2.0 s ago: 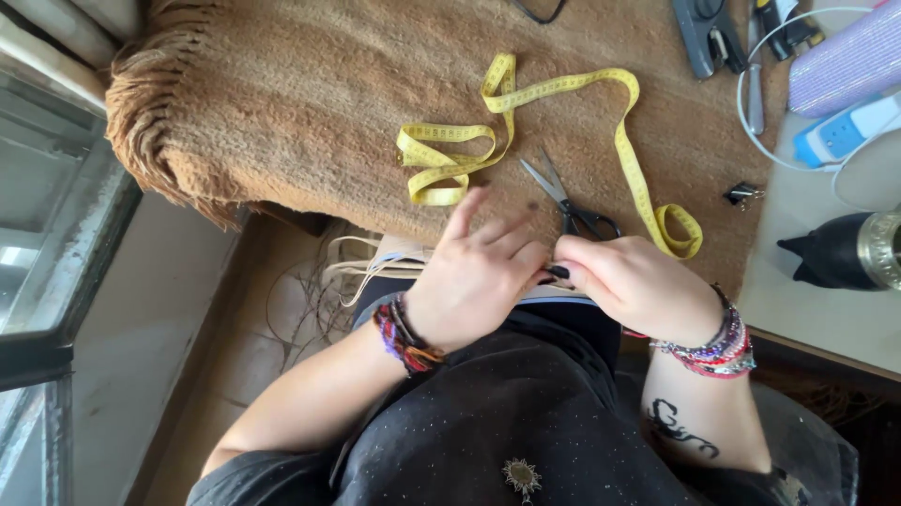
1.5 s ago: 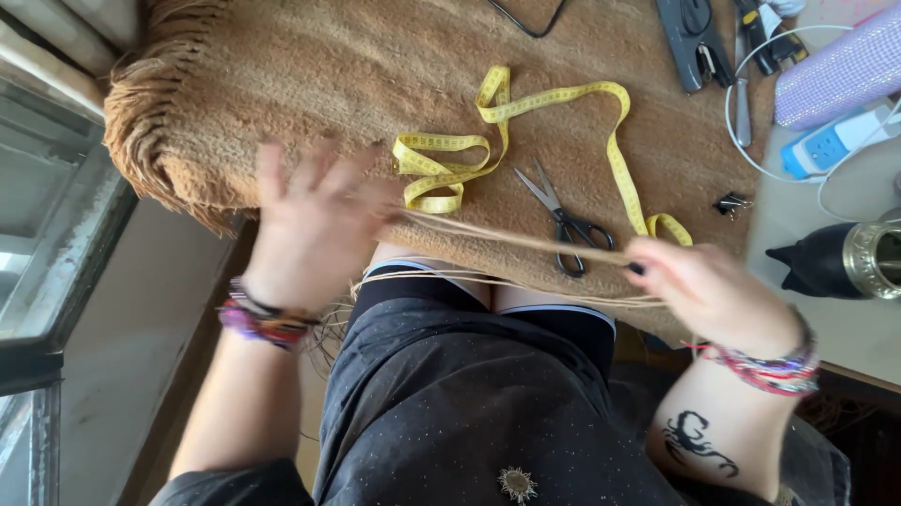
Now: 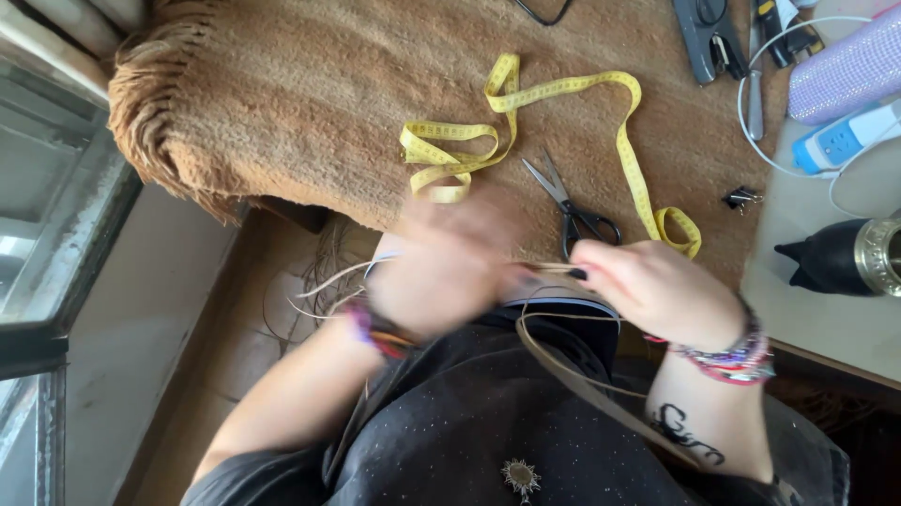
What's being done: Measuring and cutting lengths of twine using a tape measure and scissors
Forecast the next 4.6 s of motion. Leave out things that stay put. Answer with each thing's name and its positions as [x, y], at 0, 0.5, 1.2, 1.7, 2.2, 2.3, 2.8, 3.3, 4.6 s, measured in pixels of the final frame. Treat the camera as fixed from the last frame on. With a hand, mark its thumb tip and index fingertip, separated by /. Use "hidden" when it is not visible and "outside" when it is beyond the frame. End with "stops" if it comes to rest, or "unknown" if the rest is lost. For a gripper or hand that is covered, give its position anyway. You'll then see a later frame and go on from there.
black-handled scissors: [569, 207] [569, 207] [569, 207] [569, 207] [569, 207] [569, 207] [569, 207] [569, 211] [532, 263]
bundle of tan twine: [549, 267] [518, 232] [500, 244] [525, 248] [549, 274] [553, 270] [538, 262] [477, 207] [503, 258]
left hand: [505, 268]/[506, 261] [403, 230]/[429, 207] [436, 236]/[450, 199] [405, 236]/[434, 226] [542, 288]/[542, 257] [520, 280]/[519, 275] [539, 270]/[532, 258] [457, 223]/[462, 224] [489, 257]/[492, 272]
right hand: [589, 273]/[590, 275] [629, 254]/[614, 242] [588, 261]/[583, 258] [632, 276]/[623, 275] [575, 279]/[546, 256] [596, 277]/[566, 255] [573, 259]/[552, 245] [582, 256]/[595, 218] [535, 306]/[524, 313]

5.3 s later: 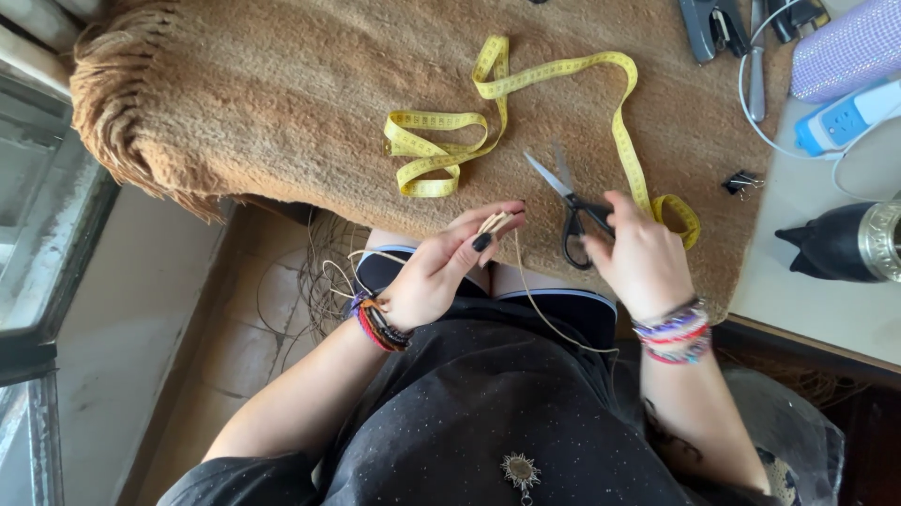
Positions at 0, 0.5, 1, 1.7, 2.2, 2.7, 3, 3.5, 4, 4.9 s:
yellow tape measure: [534, 74] [534, 74] [501, 87] [498, 65] [507, 61] [503, 170] [539, 157] [537, 158] [540, 182] [552, 175]
bundle of tan twine: [493, 225] [458, 211] hidden hidden hidden hidden hidden hidden hidden hidden
long strand of tan twine: [532, 302] [515, 229] [475, 202] [456, 161] [465, 160] [431, 121] [538, 199] [517, 150] [536, 178] [551, 172]
left hand: [485, 232]/[489, 268] [446, 220]/[456, 226] [379, 177]/[373, 160] [432, 153]/[432, 135] [433, 134]/[428, 122] [274, 94]/[258, 80] [513, 192]/[505, 166] [359, 127]/[365, 134] [515, 178]/[518, 174] [537, 172]/[541, 169]
right hand: [583, 242]/[604, 200] [542, 232]/[525, 239] [503, 220]/[484, 223] [478, 178]/[472, 184] [492, 181]/[478, 176] [610, 201]/[596, 207] [553, 198]/[537, 199] [638, 184]/[622, 184] [567, 183]/[550, 177] [574, 175]/[560, 169]

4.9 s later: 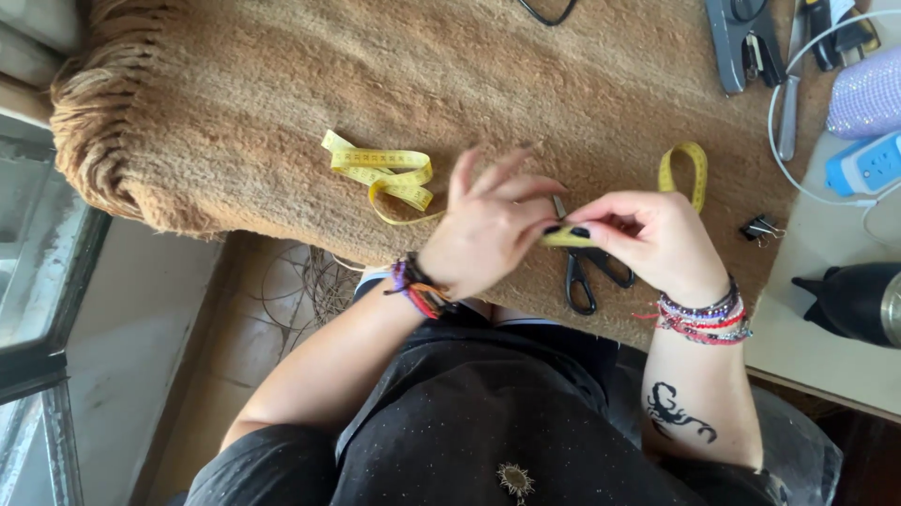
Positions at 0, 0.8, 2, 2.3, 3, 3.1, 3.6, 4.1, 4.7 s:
yellow tape measure: [563, 238] [540, 204] [548, 180] [487, 202] stops
long strand of tan twine: [563, 225] [534, 196] [541, 173] [609, 174] [574, 237] [556, 285] [562, 281] [532, 223] [574, 284]
left hand: [548, 225]/[552, 221] [417, 179]/[414, 188] [412, 172]/[416, 169] [568, 192]/[579, 157] [563, 245]/[585, 250] [563, 256]/[578, 248] [576, 276]/[580, 250] [460, 168]/[475, 164] [577, 297]/[564, 276]
right hand: [588, 229]/[573, 221] [650, 217]/[635, 211] [647, 192]/[644, 185] [653, 183]/[645, 182] [599, 241]/[573, 233] [585, 254]/[561, 240] [570, 262]/[545, 260] [590, 261]/[578, 254] [584, 290]/[572, 292]

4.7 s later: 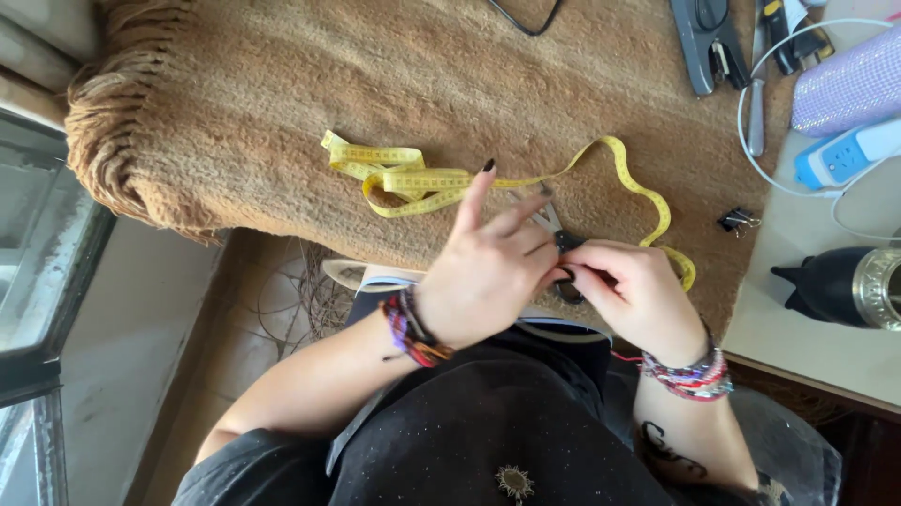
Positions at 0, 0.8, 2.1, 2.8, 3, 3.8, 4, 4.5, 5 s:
long strand of tan twine: [560, 263] [540, 242] [543, 236] [524, 191] [522, 191] [565, 241] [519, 177] [443, 212] [536, 241]
left hand: [563, 271]/[549, 253] [429, 240]/[449, 238] [515, 252]/[518, 234] [526, 207]/[546, 221] [521, 200]/[543, 230] [558, 237]/[551, 282] [512, 182]/[528, 224] [283, 87]/[278, 86] [424, 251]/[444, 238]
right hand: [571, 270]/[559, 274] [631, 270]/[611, 276] [577, 235]/[566, 245] [546, 197]/[533, 182] [531, 208]/[516, 185] [560, 245]/[543, 237] [537, 239]/[525, 249] [597, 260]/[591, 274] [598, 265]/[583, 255]

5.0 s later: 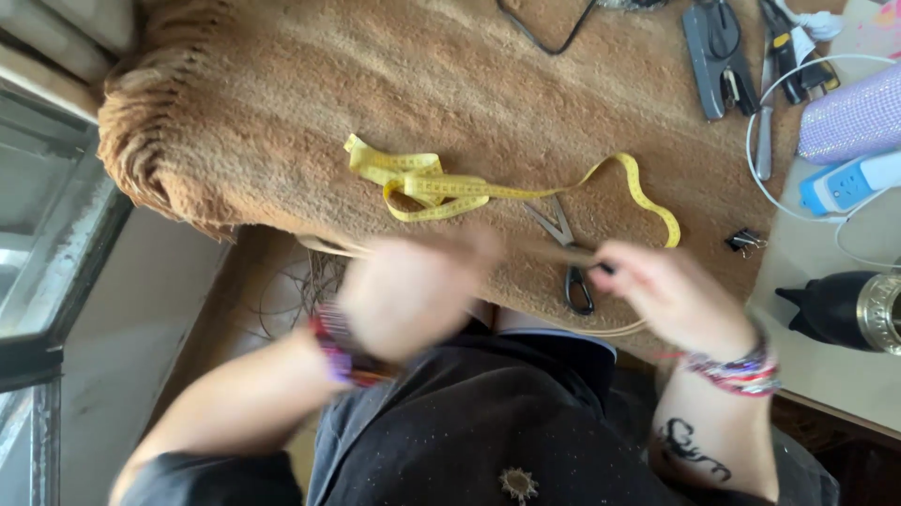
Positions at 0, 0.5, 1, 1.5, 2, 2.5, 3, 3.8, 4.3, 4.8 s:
yellow tape measure: [497, 191] [497, 191] [497, 191] [497, 191] [497, 191] [497, 191] [487, 196] [496, 142] [499, 191] [524, 191]
long strand of tan twine: [549, 253] [533, 270] [521, 260] [487, 249] [470, 212] [394, 124] [382, 101] [385, 127] [404, 139] [467, 155]
left hand: [442, 256]/[462, 245] [519, 280]/[509, 270] [512, 271]/[493, 218] [448, 249]/[451, 183] [429, 219]/[437, 213] [316, 153]/[308, 110] [361, 156]/[361, 135] [456, 169]/[464, 155] [438, 150]/[448, 150] [348, 124]/[354, 130]
right hand: [607, 280]/[593, 270] [552, 275]/[525, 257] [536, 257]/[534, 255] [527, 250]/[523, 247] [505, 212]/[490, 220] [463, 143]/[460, 162] [466, 125]/[456, 138] [471, 137]/[445, 125] [507, 170]/[488, 148] [607, 198]/[592, 198]

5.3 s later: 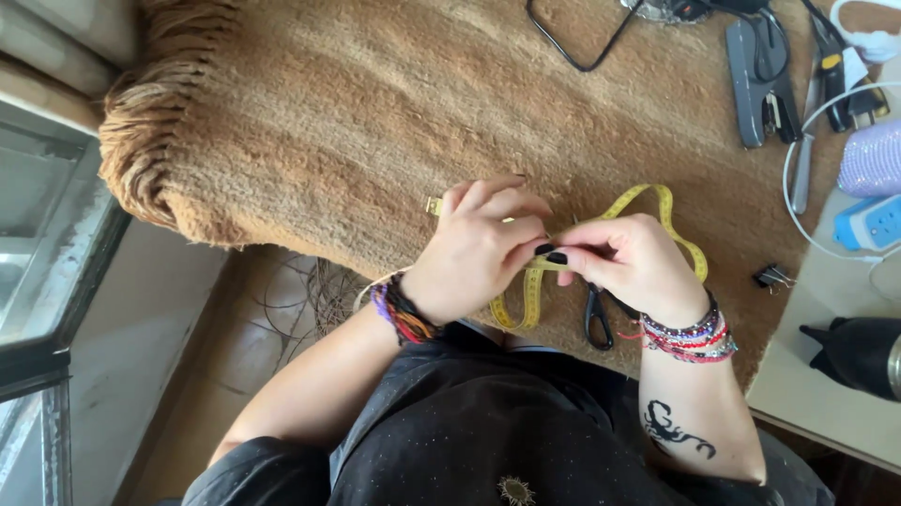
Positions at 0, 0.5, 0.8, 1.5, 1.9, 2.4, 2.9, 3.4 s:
yellow tape measure: [549, 264] [542, 240] [531, 206] [572, 248] [564, 239] [528, 226] [525, 223] [522, 222]
long strand of tan twine: [549, 246] [531, 221] [504, 183] [589, 240] [573, 224] [540, 213] [536, 208] [534, 207]
left hand: [540, 240]/[535, 236] [448, 194]/[443, 199] [402, 158]/[395, 170] [559, 234]/[563, 208] [516, 213]/[512, 213] [433, 194]/[430, 199] [411, 189]/[407, 191] [403, 186]/[401, 190]
right hand: [563, 255]/[551, 252] [620, 247]/[606, 243] [612, 206]/[595, 199] [614, 245]/[601, 243] [646, 240]/[630, 233] [647, 232]/[631, 226] [650, 234]/[638, 227] [656, 236]/[637, 227]

